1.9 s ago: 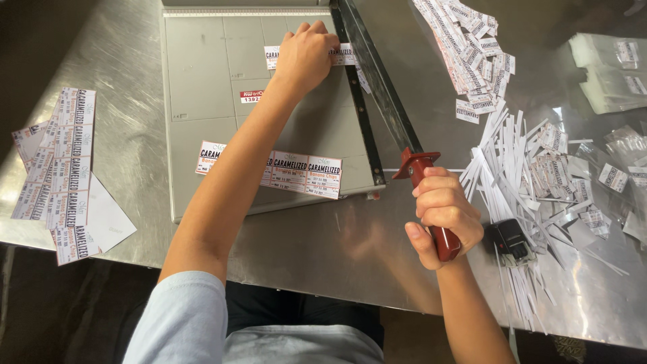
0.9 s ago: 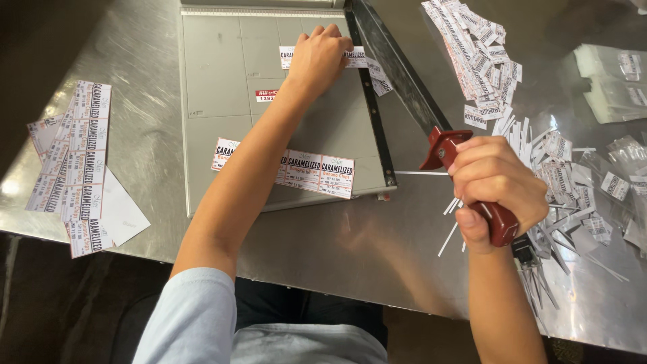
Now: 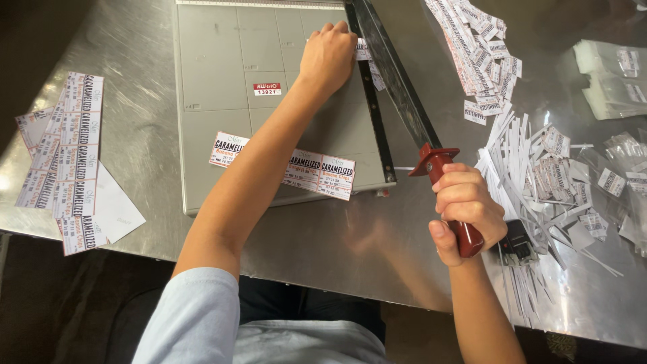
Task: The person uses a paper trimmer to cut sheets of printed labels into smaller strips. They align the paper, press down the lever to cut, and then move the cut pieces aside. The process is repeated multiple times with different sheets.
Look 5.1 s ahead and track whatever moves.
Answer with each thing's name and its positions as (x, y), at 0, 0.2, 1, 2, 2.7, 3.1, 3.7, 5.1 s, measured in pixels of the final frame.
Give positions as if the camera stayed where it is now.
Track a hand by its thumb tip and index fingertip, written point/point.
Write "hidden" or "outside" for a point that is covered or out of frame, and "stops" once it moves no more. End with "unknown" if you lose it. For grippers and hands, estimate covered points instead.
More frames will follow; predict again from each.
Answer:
trimmer blade lever with red handle: (433, 159) (432, 159) (426, 168) (435, 157) (430, 161) (421, 167) (470, 115) (481, 128)
printed label strip: (344, 50) (344, 49) (343, 48) (355, 51) (354, 50) (353, 46) (369, 59) hidden
printed label strip: (286, 167) (286, 167) (286, 167) (286, 167) (286, 167) (286, 167) (286, 167) (337, 68)
left hand: (347, 52)/(349, 49) (347, 52)/(349, 49) (348, 51)/(350, 48) (351, 56)/(349, 51) (349, 53)/(348, 50) (351, 51)/(347, 47) (358, 55)/(357, 52) (339, 76)/(345, 63)
right hand: (433, 220)/(445, 214) (431, 221)/(444, 215) (418, 227)/(431, 224) (435, 215)/(447, 211) (429, 220)/(441, 217) (420, 221)/(432, 216) (517, 169)/(513, 156) (480, 187)/(492, 180)

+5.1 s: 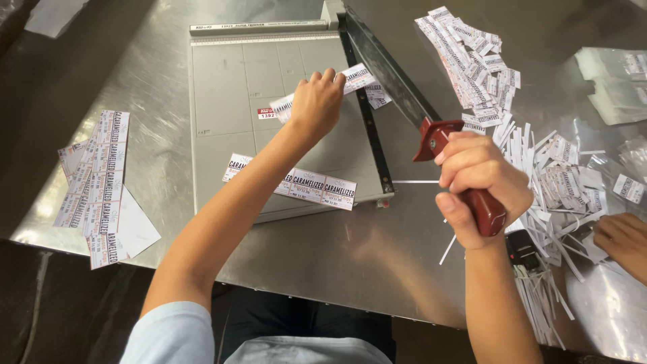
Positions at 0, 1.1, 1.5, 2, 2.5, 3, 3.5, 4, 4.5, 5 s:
trimmer blade lever with red handle: (437, 138) (414, 166) (413, 167) (414, 169) (402, 186) (426, 131) (415, 163) (413, 168) (402, 182) (426, 126)
printed label strip: (323, 93) (314, 70) (314, 69) (314, 68) (311, 69) (328, 65) (333, 70) (332, 71) (328, 70) (335, 75)
left hand: (331, 100)/(336, 87) (336, 74)/(342, 66) (335, 73)/(343, 63) (334, 74)/(343, 63) (334, 71)/(341, 65) (318, 68)/(320, 59) (332, 75)/(335, 67) (330, 74)/(334, 67) (330, 75)/(335, 65) (321, 75)/(320, 66)
right hand: (440, 192)/(455, 185) (407, 226)/(424, 223) (408, 227)/(425, 224) (407, 229)/(424, 226) (394, 237)/(411, 237) (434, 190)/(448, 182) (414, 218)/(429, 216) (412, 221)/(427, 220) (394, 229)/(410, 231) (445, 176)/(455, 170)

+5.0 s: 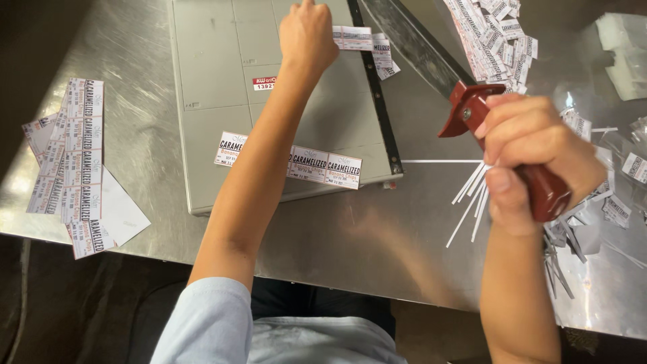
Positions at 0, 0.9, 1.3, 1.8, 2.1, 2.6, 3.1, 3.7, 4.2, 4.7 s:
trimmer blade lever with red handle: (468, 106) (433, 147) (432, 150) (425, 159) (447, 132) (485, 84) (504, 99) (518, 104) (497, 109) (448, 151)
printed label strip: (342, 38) (348, 36) (348, 37) (351, 37) (352, 34) (380, 47) hidden hidden hidden hidden
printed label strip: (289, 161) (289, 161) (289, 161) (289, 161) (289, 161) (289, 161) (289, 161) (338, 129) (335, 61) (332, 40)
left hand: (323, 38)/(322, 27) (339, 39)/(342, 35) (338, 38)/(342, 36) (340, 38)/(343, 33) (338, 35)/(343, 29) (368, 59)/(372, 49) (320, 135)/(315, 104) (328, 117)/(331, 96) (341, 63)/(346, 51) (358, 45)/(354, 35)
right hand: (491, 168)/(496, 159) (434, 204)/(447, 206) (433, 207)/(446, 207) (420, 214)/(433, 214) (457, 191)/(466, 188) (534, 134)/(538, 128) (544, 133)/(545, 132) (550, 132)/(547, 132) (507, 163)/(518, 158) (440, 206)/(455, 209)

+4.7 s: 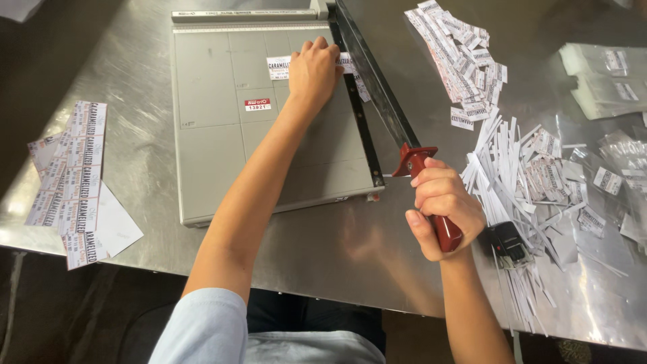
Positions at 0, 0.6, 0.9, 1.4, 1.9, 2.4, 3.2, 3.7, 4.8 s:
trimmer blade lever with red handle: (413, 159) (412, 163) (410, 164) (410, 164) (400, 181) (427, 129) (413, 165) (405, 177) (415, 165)
printed label strip: (313, 66) (311, 65) (312, 65) (312, 65) (308, 66) (328, 63) (331, 67) (330, 66) (345, 66)
left hand: (339, 70)/(334, 61) (338, 68)/(333, 58) (339, 66)/(333, 58) (340, 67)/(335, 58) (337, 65)/(333, 56) (314, 69)/(310, 50) (329, 69)/(330, 58) (330, 69)/(329, 57) (347, 70)/(340, 59)
right hand: (410, 209)/(423, 211) (411, 215)/(423, 217) (408, 215)/(420, 217) (408, 215)/(423, 217) (393, 228)/(409, 230) (443, 181)/(456, 179) (416, 214)/(429, 216) (404, 220)/(417, 224) (420, 213)/(432, 214)

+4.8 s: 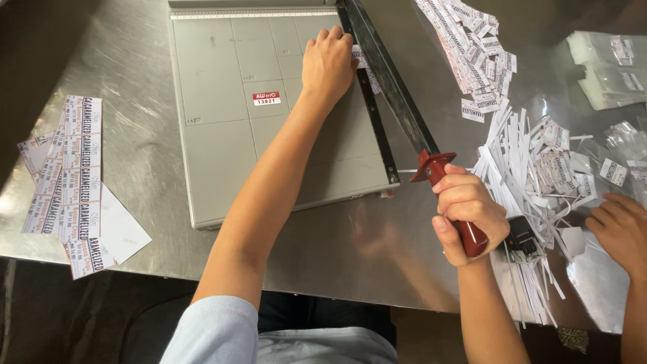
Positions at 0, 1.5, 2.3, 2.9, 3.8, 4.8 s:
trimmer blade lever with red handle: (432, 165) (489, 105) (485, 100) (490, 91) (504, 108) (497, 121)
printed label strip: (350, 57) (352, 60) (374, 65) hidden hidden hidden
printed label strip: (81, 167) (81, 167) (81, 167) (38, 174) (5, 126) (335, 90)
printed label strip: hidden hidden hidden hidden (52, 117) (45, 130)
left hand: (352, 61)/(346, 49) (338, 64)/(338, 54) (370, 89)/(375, 79) (67, 143)/outside outside (313, 105)/(292, 111)
right hand: (436, 215)/(449, 216) (518, 154)/(522, 145) (509, 143)/(507, 137) (520, 115)/(518, 114) (537, 136)/(529, 129) (538, 153)/(532, 147)

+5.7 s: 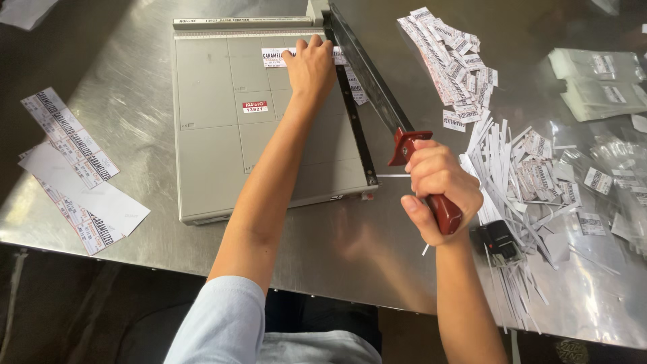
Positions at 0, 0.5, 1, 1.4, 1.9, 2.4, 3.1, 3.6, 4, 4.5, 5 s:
trimmer blade lever with red handle: (408, 145) (404, 154) (401, 164) (433, 120) (416, 149) (409, 158) (405, 165) (432, 126) (415, 140) (407, 159) (396, 177)
printed label strip: (304, 57) (303, 54) (304, 53) (313, 59) (323, 58) (320, 55) (316, 56) (329, 60) stops
left hand: (325, 58)/(325, 54) (329, 56)/(327, 53) (329, 59)/(329, 54) (317, 60)/(320, 45) (331, 63)/(326, 55) (336, 65)/(330, 56) (334, 65)/(330, 55) (316, 63)/(319, 50) (327, 64)/(328, 60) stops
right hand: (405, 195)/(419, 192) (399, 206)/(413, 206) (395, 219)/(410, 216) (466, 163)/(466, 157) (418, 201)/(429, 196) (412, 210)/(422, 205) (405, 218)/(417, 216) (443, 169)/(457, 165) (416, 190)/(429, 187) (409, 208)/(422, 207) (393, 222)/(406, 222)

